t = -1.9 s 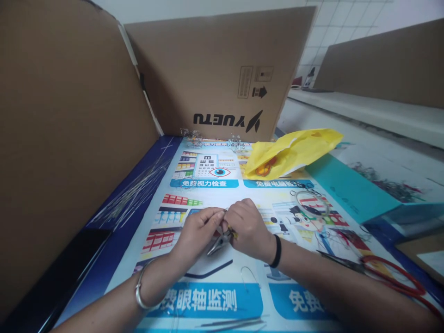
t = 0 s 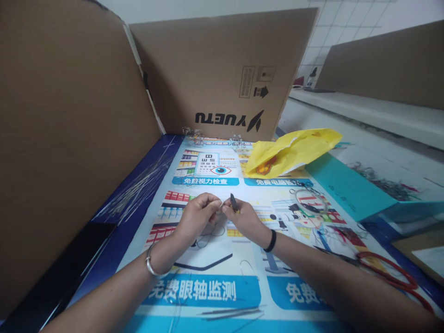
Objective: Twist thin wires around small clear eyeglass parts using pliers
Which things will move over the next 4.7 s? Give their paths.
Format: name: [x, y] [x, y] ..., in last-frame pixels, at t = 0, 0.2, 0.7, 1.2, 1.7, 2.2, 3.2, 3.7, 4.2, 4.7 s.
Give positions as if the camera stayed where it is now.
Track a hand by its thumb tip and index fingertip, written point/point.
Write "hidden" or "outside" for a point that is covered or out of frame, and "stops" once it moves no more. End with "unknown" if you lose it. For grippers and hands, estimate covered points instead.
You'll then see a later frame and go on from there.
yellow-handled needle-nose pliers: [235, 207] [234, 208] [238, 206] [221, 224] [230, 214] [229, 218] [222, 224] [225, 220] [226, 217] [225, 224]
thin looped wire piece with small clear parts: [219, 216] [220, 215] [213, 216] [204, 215] stops
left hand: [221, 202]/[220, 207] [220, 201]/[220, 206] [212, 196]/[215, 200] [201, 190]/[202, 194] [203, 190]/[203, 194] [203, 190]/[203, 193] [203, 191]/[205, 191] [207, 191]/[209, 195] [207, 192]/[210, 196] [208, 195]/[211, 198]
right hand: [223, 207]/[223, 212] [222, 207]/[222, 213] [225, 204]/[230, 211] [217, 215]/[221, 251] [219, 215]/[229, 222] [222, 211]/[230, 239] [221, 211]/[223, 246] [217, 211]/[226, 237] [217, 213]/[230, 233] [221, 214]/[228, 245]

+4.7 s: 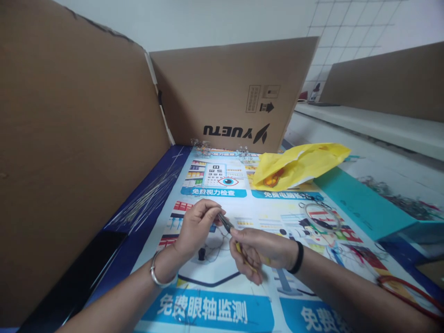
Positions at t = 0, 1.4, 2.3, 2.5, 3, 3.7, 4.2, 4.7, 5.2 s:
yellow-handled needle-nose pliers: [235, 238] [235, 235] [237, 228] [237, 228] [234, 235] [235, 234] [234, 232] [232, 237] [236, 230]
right hand: [231, 228]/[238, 261] [229, 225]/[240, 253] [231, 223]/[243, 248] [232, 222]/[242, 248] [228, 229]/[239, 258] [228, 228]/[239, 255] [228, 226]/[240, 253] [225, 237]/[242, 254] [229, 227]/[241, 250]

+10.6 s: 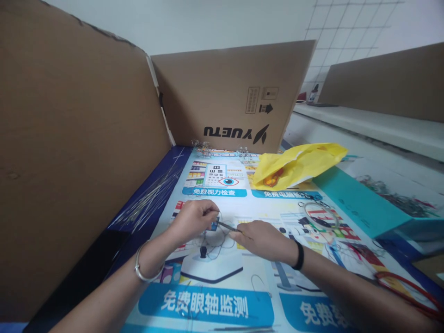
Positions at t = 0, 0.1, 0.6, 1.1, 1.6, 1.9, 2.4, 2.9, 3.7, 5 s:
yellow-handled needle-nose pliers: [237, 231] [240, 226] [238, 224] [240, 219] [237, 220] [237, 221] [237, 221] [236, 223] [238, 221] [238, 220]
left hand: [214, 213]/[218, 217] [211, 211]/[217, 213] [218, 220]/[225, 204] [206, 212]/[205, 214] [215, 217]/[211, 223] [218, 218]/[213, 223] [219, 220]/[215, 224] [220, 222]/[215, 226] [222, 220]/[220, 220] [223, 221]/[221, 222]
right hand: [231, 231]/[242, 241] [233, 228]/[243, 237] [231, 227]/[242, 225] [233, 224]/[243, 220] stops

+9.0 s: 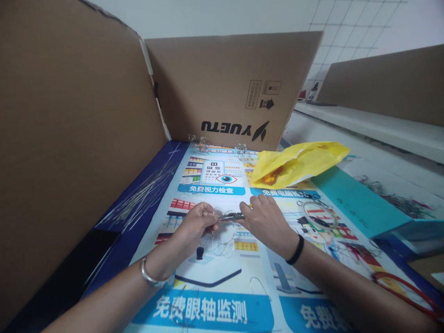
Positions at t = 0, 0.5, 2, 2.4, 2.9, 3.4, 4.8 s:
right hand: [239, 221]/[246, 210] [238, 221]/[246, 213] [238, 224]/[244, 218] [240, 223]/[246, 216] [236, 224]/[245, 218] [234, 223]/[244, 218] [246, 213]/[249, 210]

